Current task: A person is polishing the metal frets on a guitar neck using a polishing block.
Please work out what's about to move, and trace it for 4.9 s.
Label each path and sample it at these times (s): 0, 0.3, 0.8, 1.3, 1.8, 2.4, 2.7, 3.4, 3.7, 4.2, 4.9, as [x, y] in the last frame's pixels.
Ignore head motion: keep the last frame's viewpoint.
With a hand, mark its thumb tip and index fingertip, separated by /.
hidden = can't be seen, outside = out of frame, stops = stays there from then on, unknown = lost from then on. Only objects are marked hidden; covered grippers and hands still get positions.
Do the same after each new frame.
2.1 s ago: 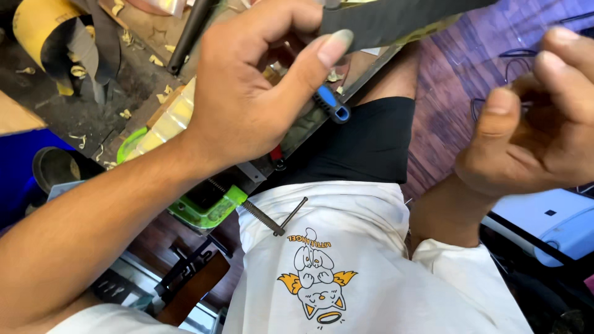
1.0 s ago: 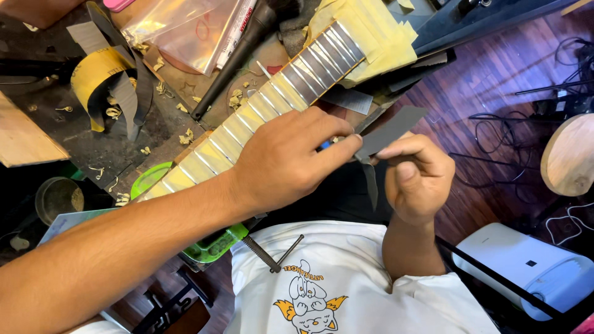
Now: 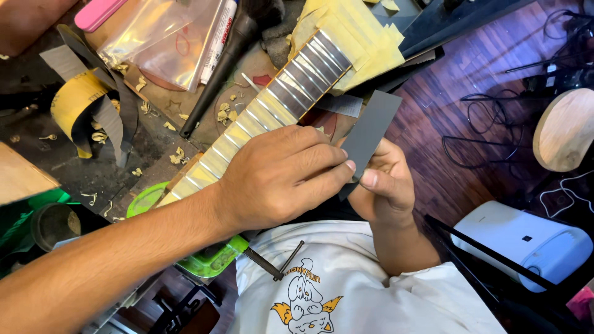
folded gray and yellow sandpaper strip: [368, 135] [376, 129] [405, 135] [420, 156] [390, 177] [393, 218] [365, 236] [314, 295] [291, 315] [275, 314] [314, 193]
left hand: [347, 163]/[345, 166] [346, 163]/[346, 161] [378, 176]/[379, 172] [363, 165]/[372, 165] [366, 162]/[369, 156] [355, 161]/[360, 156] [304, 196]/[311, 196] [251, 284]/[243, 252] [220, 274]/[229, 266] [219, 275]/[224, 265] [232, 217]/[198, 169]
right hand: [366, 174]/[349, 157] [357, 175]/[342, 149] [357, 175]/[360, 164] [403, 207]/[384, 173] [404, 217]/[379, 165] [361, 273]/[358, 163] [443, 237]/[349, 198] [270, 275]/[254, 249] [261, 274]/[250, 254] [250, 267]/[238, 256] [276, 157]/[277, 151]

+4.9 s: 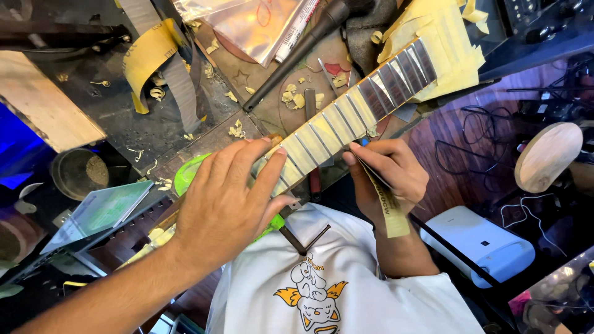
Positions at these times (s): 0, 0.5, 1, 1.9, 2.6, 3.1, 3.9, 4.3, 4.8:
folded gray and yellow sandpaper strip: [382, 193] [355, 185] [358, 192] [324, 153] [358, 195] [363, 196] [302, 132] [318, 151] [310, 143]
left hand: [294, 199]/[279, 151] [291, 197]/[283, 155] [292, 198]/[281, 155] [298, 198]/[275, 143] [294, 198]/[279, 147] [295, 205]/[274, 135] stops
right hand: [350, 152]/[354, 147] [339, 134]/[342, 132] [341, 141]/[345, 139] [321, 120]/[325, 113] [343, 142]/[346, 139] [344, 144]/[346, 141] [319, 110]/[320, 105] [324, 124]/[325, 114] [323, 121]/[322, 110]

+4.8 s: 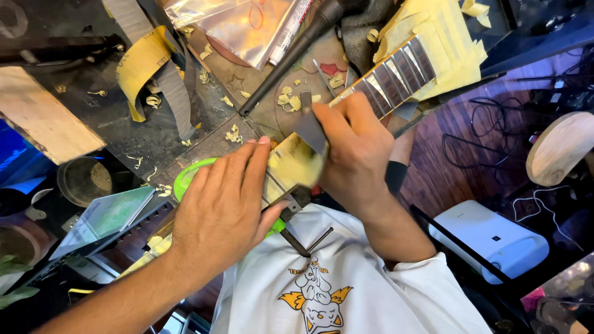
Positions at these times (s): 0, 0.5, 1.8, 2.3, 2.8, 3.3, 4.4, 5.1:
folded gray and yellow sandpaper strip: [304, 147] [294, 143] [352, 197] [368, 194] [362, 199] [357, 202] [357, 197] [330, 173]
right hand: [318, 124]/[316, 113] [308, 123]/[314, 114] [330, 149]/[334, 140] [332, 151]/[337, 147] [334, 153]/[339, 147] [342, 153]/[344, 150] [332, 153]/[336, 143] [319, 131]/[323, 125]

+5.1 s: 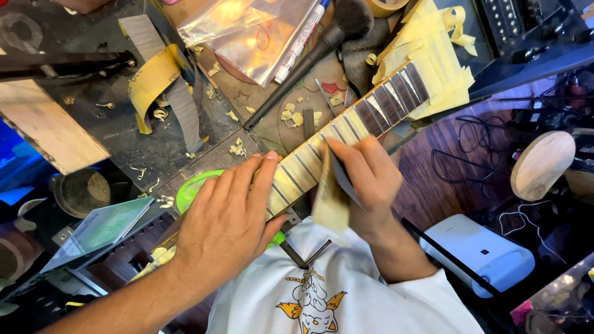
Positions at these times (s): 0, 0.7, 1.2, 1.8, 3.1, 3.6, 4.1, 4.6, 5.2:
folded gray and yellow sandpaper strip: [334, 186] [320, 170] [311, 161] [362, 208] [376, 212] [377, 208] [301, 156] [301, 167] [364, 202]
right hand: [324, 146]/[328, 140] [321, 144]/[323, 136] [317, 137]/[318, 133] [338, 166]/[344, 157] [347, 183]/[355, 175] [346, 168]/[353, 163] [317, 146]/[316, 127] [329, 148]/[320, 128] [336, 163]/[341, 154]

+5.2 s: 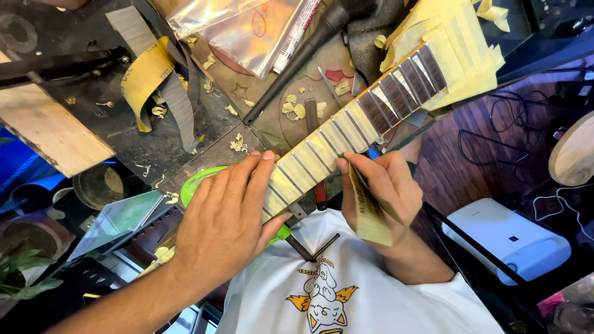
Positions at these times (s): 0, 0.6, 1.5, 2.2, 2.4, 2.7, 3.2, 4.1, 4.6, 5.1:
folded gray and yellow sandpaper strip: [369, 204] [314, 164] [345, 198] [304, 154] [348, 212] [352, 208] [343, 198] [391, 211] [297, 145] [337, 182]
left hand: [287, 216]/[268, 154] [289, 214]/[268, 156] [290, 213]/[266, 156] [292, 213]/[262, 165] [289, 214]/[268, 155] stops
right hand: [339, 162]/[345, 152] [322, 135]/[325, 120] [334, 155]/[335, 140] [334, 139]/[322, 123] [343, 164]/[343, 151] [340, 162]/[341, 148] [333, 153]/[338, 142] [342, 175]/[348, 170] [310, 129]/[319, 133] [320, 148]/[325, 141]

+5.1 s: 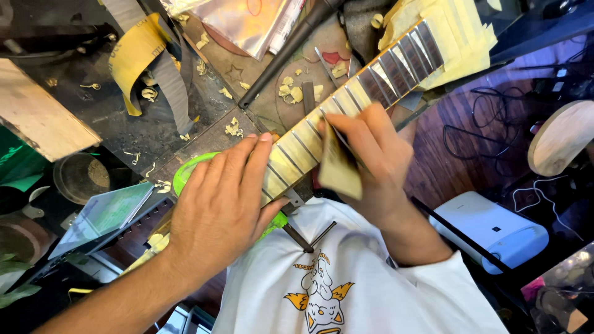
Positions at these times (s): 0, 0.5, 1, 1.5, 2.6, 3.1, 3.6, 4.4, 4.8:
folded gray and yellow sandpaper strip: [340, 160] [364, 188] [341, 177] [417, 189] [386, 192] [402, 174] [345, 163] [376, 186] [403, 192]
right hand: [322, 124]/[327, 117] [336, 144]/[344, 135] [329, 135]/[335, 127] [368, 154]/[374, 147] [362, 165]/[365, 161] [355, 147]/[353, 140] [329, 129]/[331, 121] [348, 148]/[349, 143] [361, 150]/[365, 146]

